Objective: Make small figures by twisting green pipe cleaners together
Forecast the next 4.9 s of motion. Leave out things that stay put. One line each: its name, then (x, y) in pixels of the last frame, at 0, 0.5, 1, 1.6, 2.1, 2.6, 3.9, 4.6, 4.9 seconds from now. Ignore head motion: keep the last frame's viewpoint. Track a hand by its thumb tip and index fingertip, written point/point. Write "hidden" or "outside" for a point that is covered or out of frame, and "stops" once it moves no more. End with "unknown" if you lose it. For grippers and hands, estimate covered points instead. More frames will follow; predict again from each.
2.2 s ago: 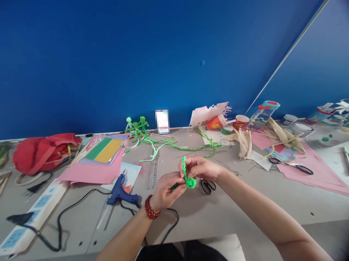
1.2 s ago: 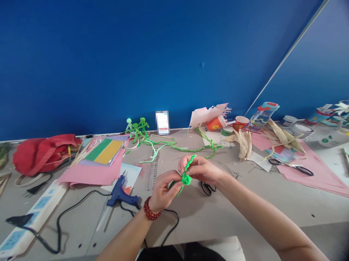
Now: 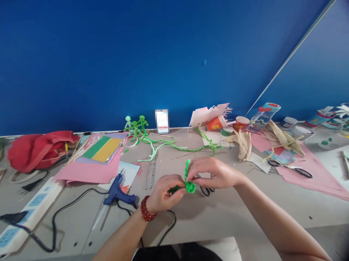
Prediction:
green pipe cleaner figure: (188, 187) (190, 191) (187, 187) (182, 178) (180, 177) (181, 178) (174, 174) (170, 177) (169, 172)
left hand: (186, 190)/(187, 193) (188, 191)/(189, 194) (185, 188)/(186, 192) (180, 181)/(182, 184) (180, 180)/(181, 184) (179, 180)/(181, 184) (172, 177)/(175, 179) (169, 174)/(168, 175) (169, 167)/(168, 171)
right hand: (193, 181)/(188, 186) (191, 179)/(196, 187) (187, 176)/(195, 182) (187, 183)/(184, 178) (184, 181)/(183, 177) (182, 185)/(181, 176) (185, 168)/(184, 169) (177, 164)/(178, 165) (181, 164)/(178, 165)

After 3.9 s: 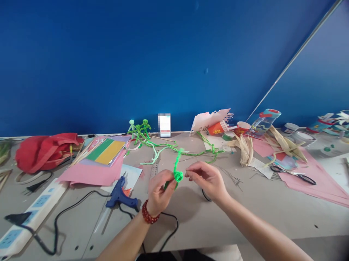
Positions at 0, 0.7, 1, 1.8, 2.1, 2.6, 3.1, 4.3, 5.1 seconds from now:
green pipe cleaner figure: (177, 177) (173, 180) (173, 175) (169, 175) (169, 175) (172, 175) (175, 176) (183, 188) (190, 184)
left hand: (176, 180)/(179, 183) (173, 177)/(171, 179) (172, 171)/(171, 174) (171, 170)/(170, 174) (171, 170)/(170, 175) (175, 169)/(172, 175) (178, 171)/(174, 177) (185, 185)/(184, 190) (185, 189)/(188, 192)
right hand: (188, 172)/(187, 173) (180, 167)/(182, 168) (184, 168)/(181, 168) (184, 166)/(185, 167) (185, 166)/(185, 167) (187, 168)/(185, 170) (185, 169)/(184, 172) (181, 178)/(186, 174) (187, 177)/(190, 176)

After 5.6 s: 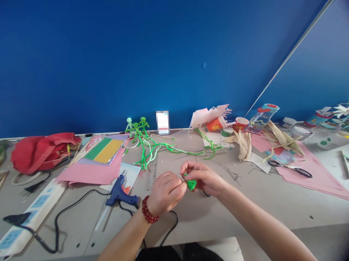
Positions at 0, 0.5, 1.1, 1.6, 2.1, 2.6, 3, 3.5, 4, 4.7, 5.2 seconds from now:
green pipe cleaner figure: (191, 184) (186, 179) (178, 174) (177, 174) (178, 180) (178, 181) stops
left hand: (184, 187)/(189, 188) (178, 184)/(184, 185) (175, 176)/(177, 181) (176, 173)/(177, 178) (178, 176)/(175, 180) (179, 177)/(176, 181) (176, 176)/(175, 180) (177, 177)/(175, 180) (179, 177)/(177, 180) (178, 176)/(175, 179) (179, 179)/(176, 182)

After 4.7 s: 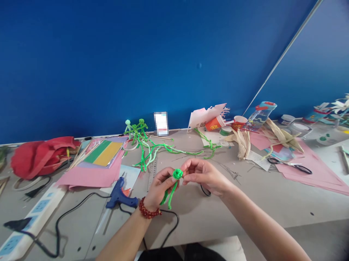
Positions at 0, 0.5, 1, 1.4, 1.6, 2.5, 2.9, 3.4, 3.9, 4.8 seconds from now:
left hand: (176, 177)/(174, 180) (177, 180)/(175, 182) (179, 181)/(176, 182) (178, 179)/(175, 182) (176, 177)/(174, 180) (178, 176)/(176, 181) (177, 178)/(176, 183) (177, 178)/(174, 181) (173, 175)/(177, 178) (175, 177)/(176, 188)
right hand: (184, 179)/(184, 172) (183, 177)/(184, 175) (188, 177)/(185, 178) (187, 177)/(185, 178) (184, 176)/(180, 169) (178, 177)/(177, 172) (176, 180)/(174, 170) (176, 178)/(174, 173) (174, 181)/(172, 169) (178, 182)/(175, 171)

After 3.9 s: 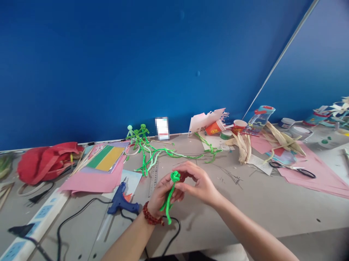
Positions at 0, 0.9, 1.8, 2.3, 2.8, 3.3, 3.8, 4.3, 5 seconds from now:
green pipe cleaner figure: (173, 184) (175, 188) (181, 184) (188, 191) (176, 179) (162, 171) (177, 174) (174, 176) (173, 174)
long green pipe cleaner: hidden hidden hidden hidden (152, 154) (178, 149) (195, 156) (192, 155) (186, 170)
left hand: (175, 180)/(179, 183) (176, 182)/(178, 193) (184, 181)/(185, 181) (187, 188)/(190, 191) (176, 176)/(178, 179) (160, 169)/(163, 168) (177, 174)/(180, 176) (176, 173)/(176, 175) (175, 171)/(175, 174)
right hand: (176, 186)/(173, 174) (179, 186)/(176, 176) (187, 181)/(181, 177) (180, 151)/(179, 153) (161, 145)/(159, 146) (192, 141)/(190, 141) (203, 154)/(200, 153) (199, 158)/(198, 147) (190, 170)/(187, 172)

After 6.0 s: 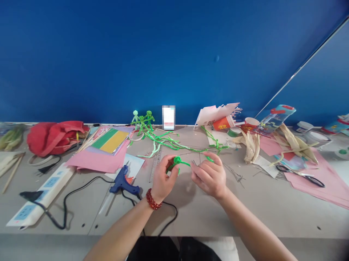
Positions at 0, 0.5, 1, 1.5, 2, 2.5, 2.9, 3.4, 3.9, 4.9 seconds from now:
green pipe cleaner figure: (176, 163) (177, 167) (176, 168) (180, 178) (181, 179) (192, 180) (186, 172) (183, 171) (184, 175) (180, 175)
long green pipe cleaner: (189, 165) (189, 168) (190, 169) (198, 164) (197, 158) (213, 156) (233, 166) (229, 200) (192, 205) (207, 200)
left hand: (178, 166)/(177, 158) (175, 164)/(177, 159) (176, 162)/(176, 159) (178, 170)/(183, 170) (181, 175)/(182, 172) (194, 183)/(188, 174) (188, 173)/(189, 167) (183, 169)/(185, 166) (183, 172)/(184, 168) (180, 172)/(180, 168)
right hand: (195, 168)/(188, 170) (194, 168)/(190, 171) (193, 169)/(189, 170) (189, 172)/(191, 176) (189, 174)/(192, 175) (194, 172)/(191, 173) (198, 172)/(190, 170) (192, 180)/(186, 178) (193, 179)/(190, 182) (188, 172)/(187, 170)

